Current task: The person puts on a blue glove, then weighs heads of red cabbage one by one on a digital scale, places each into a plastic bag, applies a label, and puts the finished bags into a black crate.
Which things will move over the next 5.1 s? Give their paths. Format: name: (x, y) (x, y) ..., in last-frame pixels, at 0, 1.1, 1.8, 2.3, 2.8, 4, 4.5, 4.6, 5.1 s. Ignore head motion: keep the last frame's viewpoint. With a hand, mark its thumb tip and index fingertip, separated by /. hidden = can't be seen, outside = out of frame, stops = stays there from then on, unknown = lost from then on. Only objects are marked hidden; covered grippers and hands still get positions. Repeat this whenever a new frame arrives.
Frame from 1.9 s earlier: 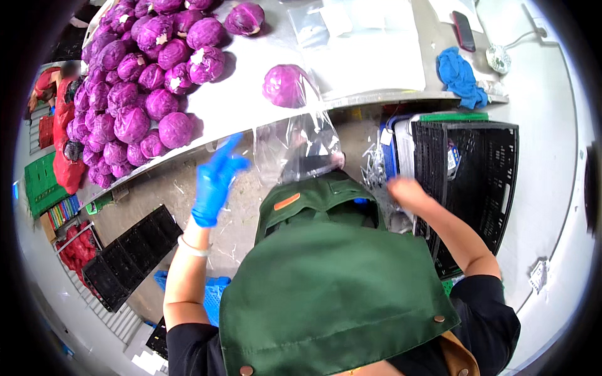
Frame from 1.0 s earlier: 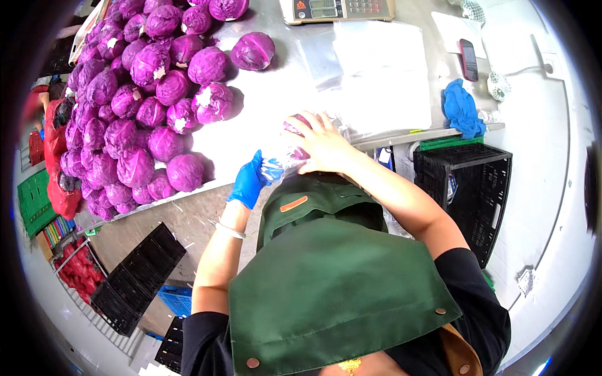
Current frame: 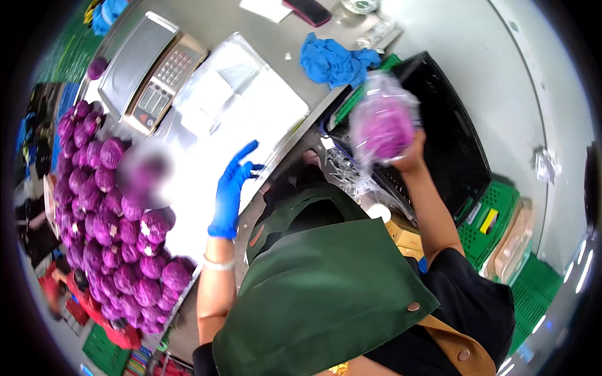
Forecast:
red cabbage: (113, 152) (113, 152) (113, 152) (117, 145) (173, 209) (200, 224) stops
clear plastic bag: (384, 120) (395, 125) stops
clear plastic bag: hidden (185, 177) (149, 206) (158, 202) (158, 193) (208, 280) (216, 289) (216, 290) (210, 285)
left hand: (242, 163)/(255, 149) (183, 181)/(183, 181) (168, 198)/(168, 198) (188, 204)/(180, 192) (195, 198)/(191, 182) (225, 277)/(206, 269) (235, 273)/(220, 262) (233, 273)/(215, 264) (229, 270)/(211, 264)
right hand: (407, 126)/(386, 116) (250, 154)/(252, 149) (199, 170)/(204, 167) (112, 146)/(123, 126) (176, 200)/(176, 185) (261, 234)/(263, 227) (252, 284)/(249, 277) (273, 274)/(269, 267) (261, 217)/(237, 221)

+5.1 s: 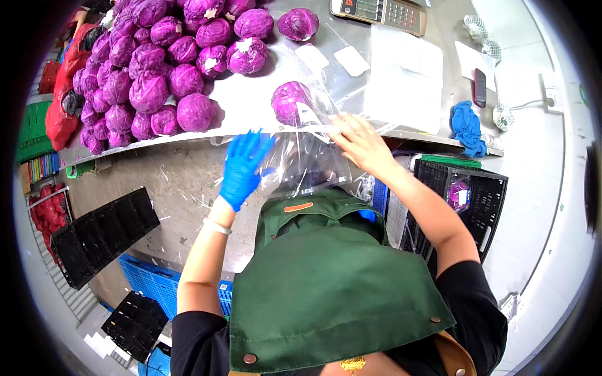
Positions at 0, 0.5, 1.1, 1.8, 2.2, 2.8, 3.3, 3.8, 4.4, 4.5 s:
red cabbage: (292, 103) (294, 106) (292, 97) (478, 199) (469, 191) (477, 188) stops
red cabbage: (298, 24) (298, 24) (298, 24) (298, 24) (298, 24) (298, 24) (298, 24) (310, 32) outside outside
clear plastic bag: (303, 141) (302, 108) (293, 99) (478, 196) (471, 190) (477, 188) stops
clear plastic bag: hidden hidden hidden hidden (340, 91) (336, 87) (321, 99) (322, 83) (324, 66) (330, 72)
left hand: (266, 163)/(267, 137) (256, 110)/(273, 122) (282, 85)/(286, 81) (357, 100)/(357, 94) (338, 111)/(335, 100) (314, 84)/(309, 81) (283, 91)/(278, 80) (312, 97)/(314, 90) (322, 83)/(328, 73) (326, 87)/(331, 80)
right hand: (349, 152)/(336, 134) (335, 90)/(333, 91) (299, 110)/(295, 80) (486, 213)/(482, 201) (471, 193)/(473, 197) (352, 97)/(353, 104) (353, 114)/(355, 106) (310, 24)/(320, 18) outside outside

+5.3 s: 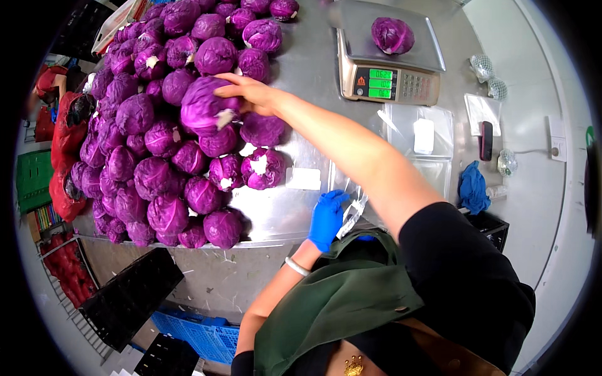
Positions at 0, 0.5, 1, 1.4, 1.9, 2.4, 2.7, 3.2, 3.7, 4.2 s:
large red cabbage: (209, 105) (364, 205) (337, 185) (325, 205) (318, 221) (318, 221) (318, 221) (318, 221) (320, 218) (315, 210)
clear plastic bag: (350, 205) (351, 178) (347, 191) (339, 228) (328, 241) (333, 242) (329, 240) (327, 242) (325, 216) (315, 211)
left hand: (341, 208)/(347, 198) (335, 211)/(350, 183) (329, 212)/(358, 190) (292, 246)/(300, 239) (306, 267)/(299, 250) (306, 268)/(302, 250) (301, 275)/(290, 253) (310, 267)/(313, 253) (281, 222)/(302, 223) (297, 197)/(303, 185)
right hand: (219, 97)/(215, 86) (376, 206)/(371, 179) (356, 190)/(371, 175) (368, 238)/(376, 239) (331, 286)/(329, 278) (320, 287)/(321, 282) (397, 274)/(395, 269) (355, 250)/(339, 252) (338, 208)/(333, 196) (317, 216)/(308, 183)

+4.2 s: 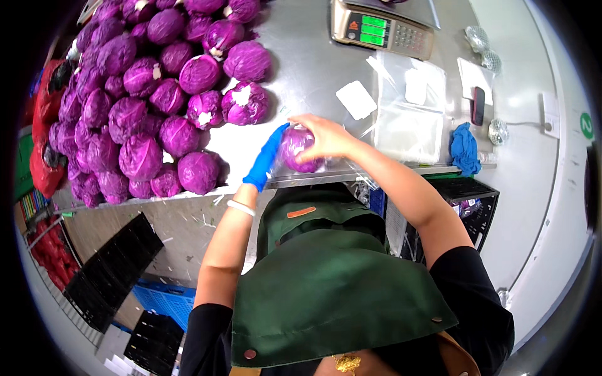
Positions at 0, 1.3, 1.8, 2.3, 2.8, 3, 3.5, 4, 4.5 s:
red cabbage: outside outside outside outside outside outside (361, 102) (345, 137) (306, 110)
large red cabbage: (302, 149) (438, 236) (438, 236) hidden hidden hidden hidden hidden hidden
clear plastic bag: (302, 151) (438, 237) (438, 237) hidden hidden hidden hidden hidden hidden
clear plastic bag: hidden (375, 122) (354, 116) (342, 139) (355, 91) (357, 85) (350, 83) (328, 124) (316, 120)
left hand: (283, 135)/(291, 126) (368, 140)/(365, 133) (339, 128)/(346, 123) (330, 126)/(333, 121) (317, 90)/(328, 74) (331, 91)/(338, 81) (339, 98)/(342, 81) (331, 160)/(350, 124) (300, 142)/(336, 117)
right hand: (304, 155)/(297, 121) (440, 231)/(438, 233) (387, 214)/(376, 206) (344, 142)/(342, 145) (409, 28)/(428, 26) outside (395, 97)/(356, 76) (338, 147)/(368, 121) (342, 117)/(345, 119)

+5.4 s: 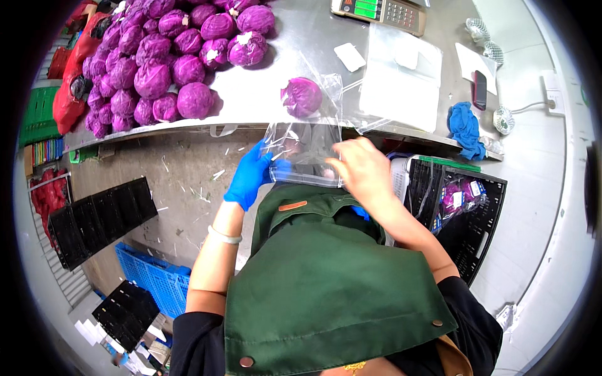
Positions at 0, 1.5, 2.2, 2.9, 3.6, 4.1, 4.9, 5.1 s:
red cabbage: (301, 97) (301, 97) (296, 103) (305, 99) (458, 233) (431, 211) (447, 211) (447, 211)
clear plastic bag: (305, 132) (301, 110) (302, 109) (306, 104) (462, 231) (432, 212) (447, 211) (447, 211)
clear plastic bag: hidden hidden hidden hidden (390, 88) (390, 88) (353, 72) (345, 83)
left hand: (272, 153)/(276, 142) (250, 116)/(262, 119) (261, 110)/(276, 129) (282, 79)/(294, 87) (376, 127)/(378, 123) (342, 90)/(343, 88) (317, 79)/(316, 70) (335, 103)/(335, 91)
right hand: (329, 165)/(337, 152) (369, 98)/(368, 102) (345, 84)/(353, 82) (310, 81)/(321, 87) (465, 243)/(458, 232) (439, 222)/(431, 215) (362, 79)/(356, 84) (333, 92)/(340, 102)

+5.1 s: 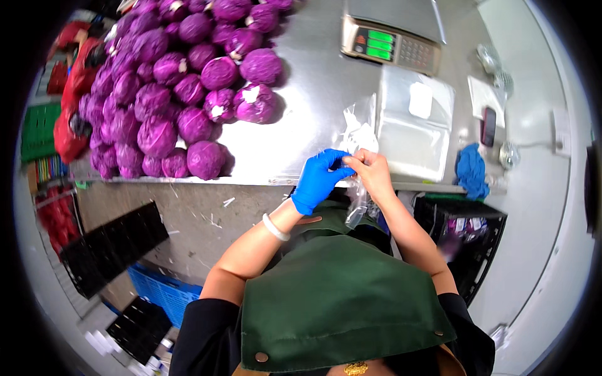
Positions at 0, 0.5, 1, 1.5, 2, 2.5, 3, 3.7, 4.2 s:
red cabbage with white stem: (255, 103) (255, 105) (261, 112) (250, 121) (346, 167) (314, 134) (303, 158) stops
clear plastic bag: (358, 155) (349, 155) (338, 146) (326, 145) (339, 133) (326, 138) (318, 195) (310, 199) (312, 201)
left hand: (347, 172)/(347, 157) (325, 159)/(326, 156) (310, 167)/(321, 161) (297, 161)/(299, 153) (308, 178)/(338, 144) (300, 163)/(336, 142) (284, 222)/(277, 197) (276, 220)/(267, 202) (278, 227)/(272, 208)
right hand: (345, 159)/(352, 168) (256, 111)/(274, 87) (255, 120)/(279, 92) (269, 109)/(253, 99) (344, 173)/(357, 146) (346, 136)/(355, 126) (350, 223)/(361, 230) (314, 263)/(315, 255) (289, 251)/(291, 244)

